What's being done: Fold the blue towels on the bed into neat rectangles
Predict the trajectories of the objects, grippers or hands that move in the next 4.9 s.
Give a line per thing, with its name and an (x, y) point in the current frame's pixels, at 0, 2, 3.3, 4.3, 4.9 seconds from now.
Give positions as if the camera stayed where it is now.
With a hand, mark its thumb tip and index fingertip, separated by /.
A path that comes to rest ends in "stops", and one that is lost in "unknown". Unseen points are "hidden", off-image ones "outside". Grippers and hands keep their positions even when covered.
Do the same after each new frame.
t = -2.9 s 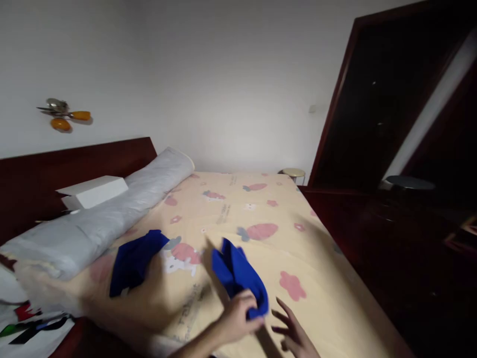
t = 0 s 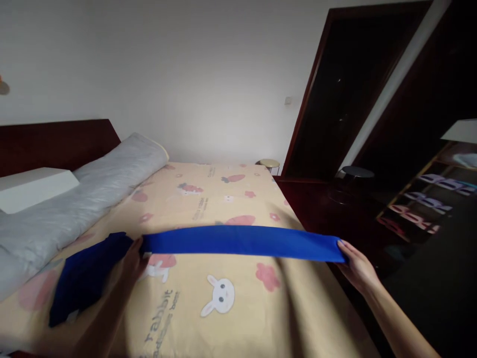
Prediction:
blue towel: (240, 241) (237, 288) (237, 289) (237, 298) (237, 298)
right hand: (333, 247)/(332, 246) (289, 266)/(289, 260) (296, 272)/(301, 263) (238, 312)/(238, 292) (264, 318)/(264, 299)

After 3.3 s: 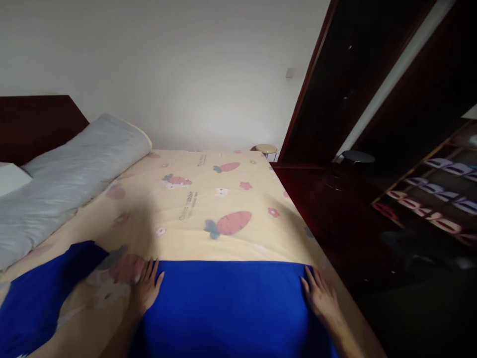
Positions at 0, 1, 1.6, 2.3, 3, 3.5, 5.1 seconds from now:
blue towel: (231, 308) (231, 326) stops
left hand: (162, 274)/(160, 260) (213, 343)/(213, 314) (190, 345)/(193, 316) (177, 342)/(180, 314) (212, 326)/(215, 301) (163, 319)/(163, 297) (140, 344)/(136, 317)
right hand: (299, 281)/(304, 268) (232, 344)/(233, 314) (264, 348)/(263, 320) (273, 346)/(272, 319) (245, 332)/(244, 305) (309, 328)/(318, 305) outside/(333, 354)

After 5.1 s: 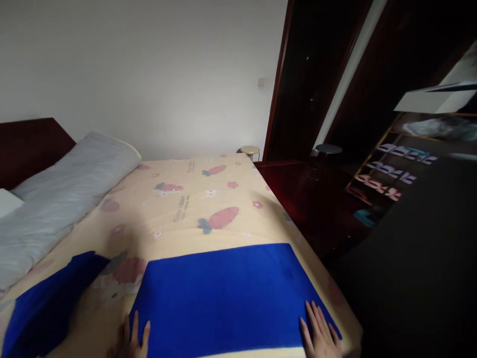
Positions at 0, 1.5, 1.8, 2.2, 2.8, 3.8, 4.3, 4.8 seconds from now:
blue towel: (227, 298) (229, 294) (224, 297) (202, 303) outside (218, 291) (203, 230) (215, 278)
left hand: (149, 331)/(143, 310) (224, 252)/(222, 250) (214, 243)/(211, 240) (171, 242)/(170, 249) (60, 347)/(92, 292) (129, 279)/(126, 275) (131, 216)/(133, 214) unknown
right hand: (302, 322)/(305, 303) (196, 246)/(196, 241) (208, 280)/(208, 269) (263, 293)/(263, 287) (301, 295)/(284, 256) (284, 233)/(278, 230) unknown

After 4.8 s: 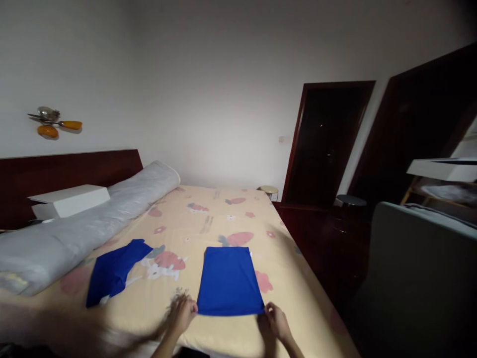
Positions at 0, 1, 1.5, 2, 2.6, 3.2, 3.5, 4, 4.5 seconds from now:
blue towel: (230, 280) (228, 295) stops
right hand: (262, 302)/(266, 313) (239, 330)/(239, 312) (236, 321)/(232, 304) unknown

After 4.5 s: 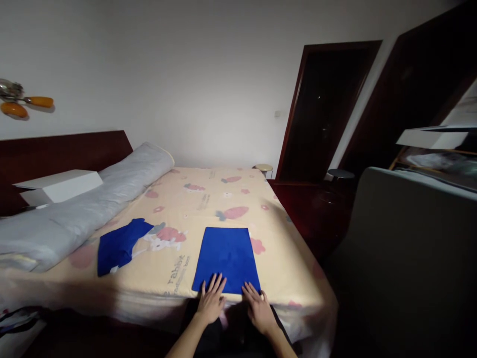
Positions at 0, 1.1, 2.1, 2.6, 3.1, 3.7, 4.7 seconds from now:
left hand: (221, 297)/(225, 278) (192, 289)/(202, 286) (195, 279)/(196, 278) (193, 276)/(197, 273) (203, 274)/(202, 274) (213, 281)/(218, 269) (207, 281)/(211, 268)
right hand: (255, 311)/(242, 285) (261, 293)/(253, 287) (259, 278)/(255, 279) (260, 279)/(255, 278) (261, 279)/(257, 279) (216, 291)/(216, 276) (243, 286)/(244, 272)

